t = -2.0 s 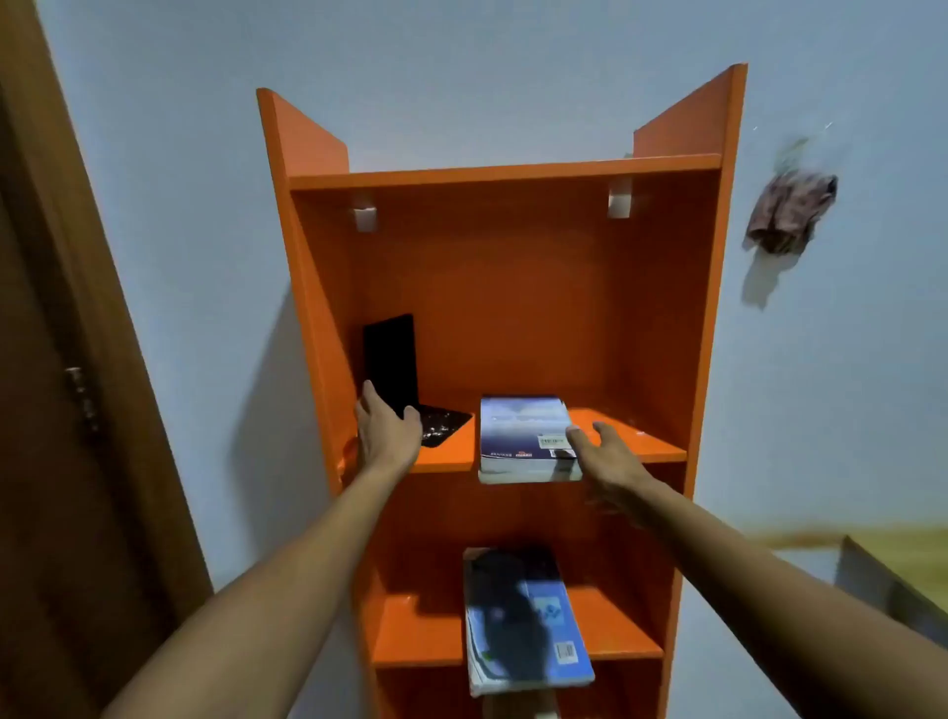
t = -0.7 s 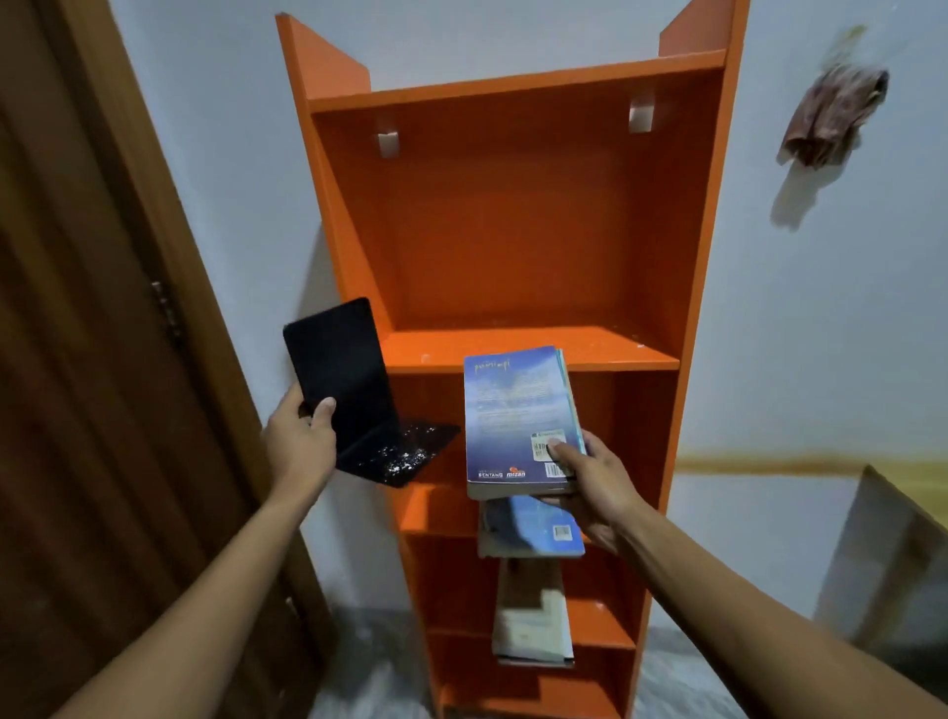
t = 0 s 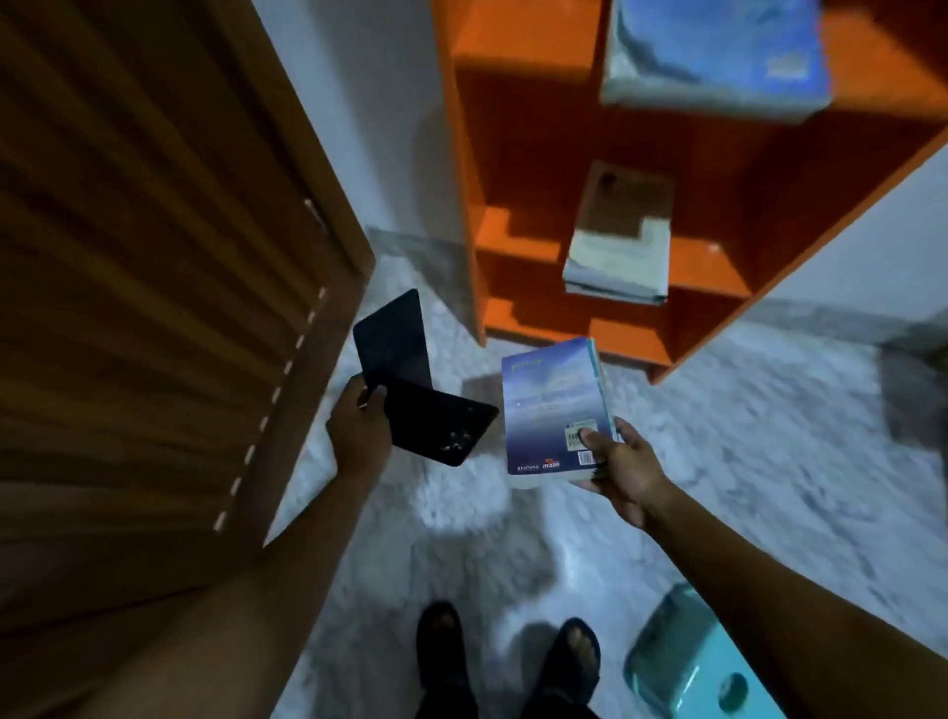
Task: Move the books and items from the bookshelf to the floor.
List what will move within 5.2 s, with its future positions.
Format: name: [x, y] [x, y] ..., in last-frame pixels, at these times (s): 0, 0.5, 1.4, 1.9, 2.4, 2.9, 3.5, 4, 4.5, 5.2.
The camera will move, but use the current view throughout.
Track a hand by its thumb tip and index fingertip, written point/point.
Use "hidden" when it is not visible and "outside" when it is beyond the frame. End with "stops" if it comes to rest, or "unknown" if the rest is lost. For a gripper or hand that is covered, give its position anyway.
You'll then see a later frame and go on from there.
black metal bookend: [412, 388] [462, 432] stops
purple-blue paperback books: [555, 409] [532, 452] [531, 470] [531, 470] [531, 470] [531, 470] [531, 470] hidden hidden hidden
large light-blue textbook: [714, 52] [714, 52] [714, 52] [714, 52] [703, 49] [678, 132] [621, 340] [607, 425] [563, 455] [539, 469]
cream-covered book stack: [622, 234] [622, 234] [622, 234] [622, 234] [625, 244] [602, 278] [560, 365] [541, 466] [528, 491] [528, 491]
left hand: [383, 384]/[381, 381] [444, 431]/[445, 425] [441, 374]/[437, 362] [534, 263]/[521, 232] [606, 250]/[568, 222] [589, 296]/[578, 281] [533, 365]/[534, 351] [521, 462]/[511, 426] [506, 466]/[501, 464] [514, 424]/[512, 414]
right hand: [584, 438]/[586, 424] [548, 470]/[551, 463] [562, 405]/[570, 396] [677, 240]/[698, 221] [785, 72]/[847, 49] [705, 136]/[705, 121] [677, 330]/[695, 308] [637, 425]/[644, 416] [584, 462]/[588, 452] [571, 457]/[591, 452]

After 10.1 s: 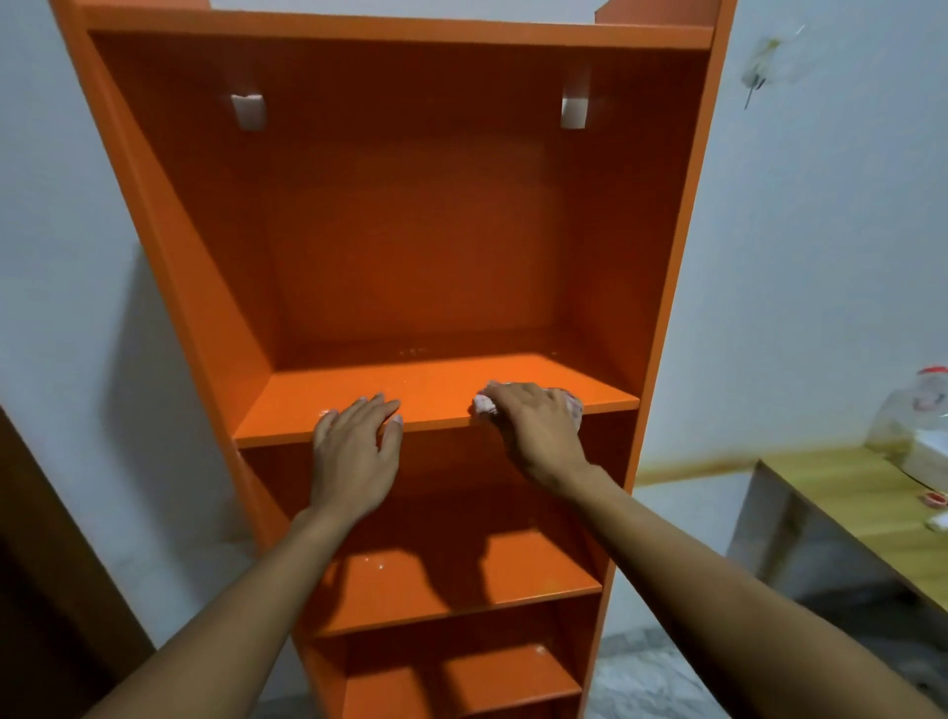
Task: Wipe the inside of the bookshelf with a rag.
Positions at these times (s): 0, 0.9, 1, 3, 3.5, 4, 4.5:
red-and-white checked rag: [521, 403] [539, 353] [521, 360] [331, 397] [327, 347] [294, 379] [213, 416]
left hand: [395, 420]/[397, 403] [366, 423]/[356, 401] [366, 425]/[356, 403] [241, 449]/[203, 381] unknown
right hand: [487, 412]/[482, 402] [495, 330]/[519, 344] [476, 348]/[491, 345] [350, 393]/[317, 390] [315, 352]/[314, 352] [266, 388]/[263, 368] [272, 410]/[199, 406]

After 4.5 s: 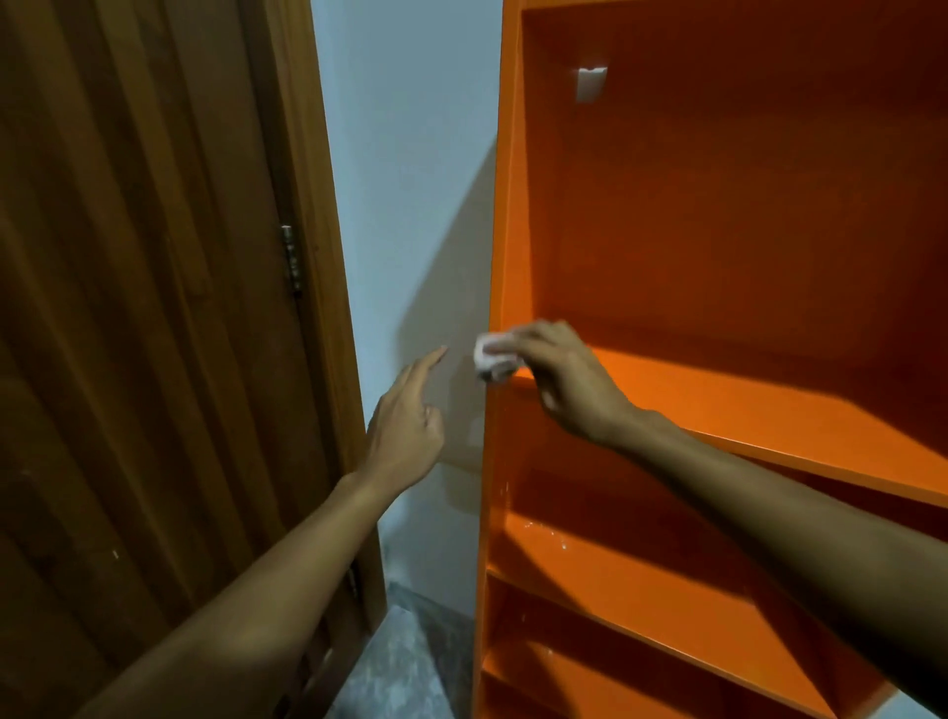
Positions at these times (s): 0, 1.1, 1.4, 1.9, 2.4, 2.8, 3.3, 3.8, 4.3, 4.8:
red-and-white checked rag: [499, 357] [707, 434] [883, 493] [792, 605] [690, 618] [708, 587] [719, 566] [595, 627] [658, 539] [548, 538]
left hand: [430, 402]/[441, 344] [579, 557]/[590, 503] [668, 606]/[678, 555] [666, 635]/[648, 589] [604, 628]/[593, 594] [605, 632]/[595, 590] [606, 639]/[599, 584] [541, 613]/[531, 578] [519, 628]/[528, 567] [513, 618]/[530, 577]
right hand: [544, 368]/[492, 346] [722, 477]/[675, 454] [910, 546]/[837, 507] [826, 679]/[802, 602] [667, 645]/[671, 607] [737, 647]/[709, 582] [689, 572]/[695, 561] [628, 663]/[584, 631] [639, 545]/[634, 519] [546, 559]/[541, 538]

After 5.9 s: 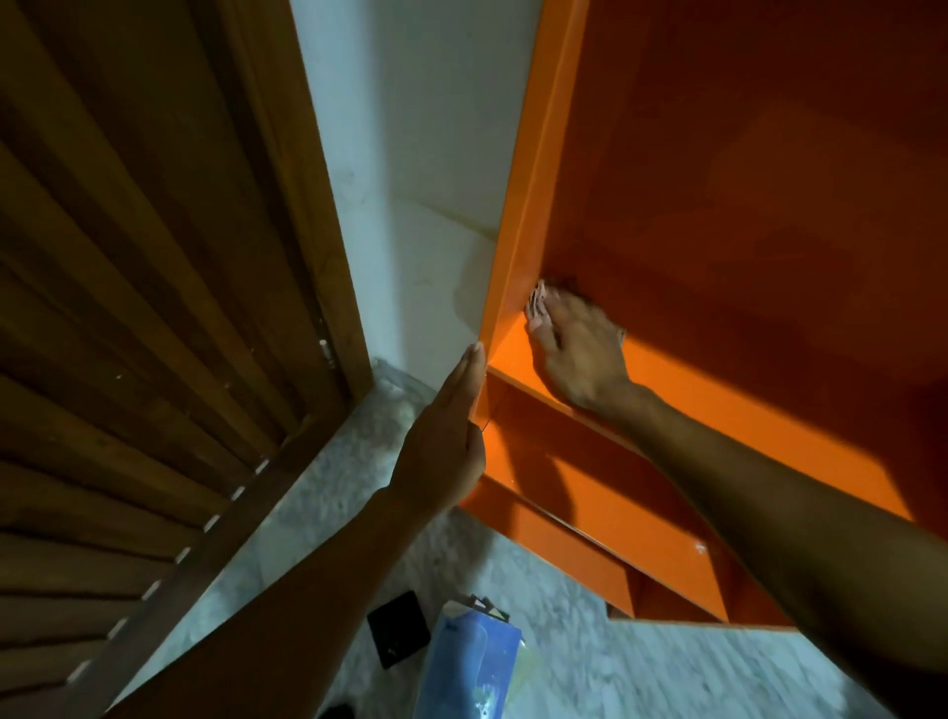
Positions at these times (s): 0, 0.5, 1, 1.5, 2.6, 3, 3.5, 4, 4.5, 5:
red-and-white checked rag: [555, 308] [513, 368] [689, 471] [850, 609] [617, 544] [672, 509] [658, 513] [649, 515] [613, 443] [523, 515]
left hand: [461, 415]/[474, 342] [443, 375]/[453, 291] [527, 451]/[542, 380] [615, 559]/[643, 493] [568, 533]/[565, 497] [538, 514]/[538, 486] [546, 516]/[542, 485] [533, 528]/[542, 487] [526, 530]/[541, 492] [489, 529]/[486, 491]
right hand: [534, 318]/[542, 287] [501, 399]/[473, 389] [667, 500]/[665, 504] [882, 674]/[825, 616] [603, 569]/[602, 530] [672, 527]/[664, 493] [632, 509]/[632, 498] [663, 530]/[646, 506] [591, 447]/[582, 436] [547, 522]/[518, 511]

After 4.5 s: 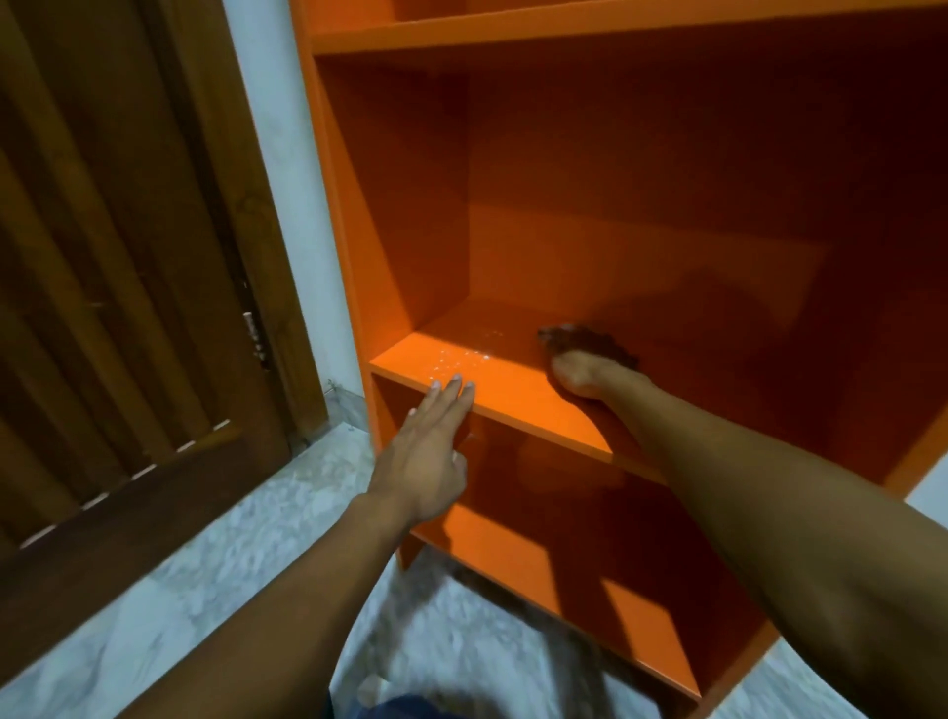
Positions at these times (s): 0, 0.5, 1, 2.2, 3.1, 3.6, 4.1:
red-and-white checked rag: [581, 344] [442, 408] [540, 323] [476, 303] [402, 364] [507, 433] [630, 515]
left hand: [452, 445]/[466, 372] [387, 430]/[382, 367] [388, 400]/[367, 340] [354, 391]/[353, 322] [334, 396]/[353, 329] unknown
right hand: [549, 346]/[541, 351] [479, 419]/[433, 403] [533, 335]/[521, 315] [453, 306]/[450, 298] [397, 407]/[379, 378] unknown

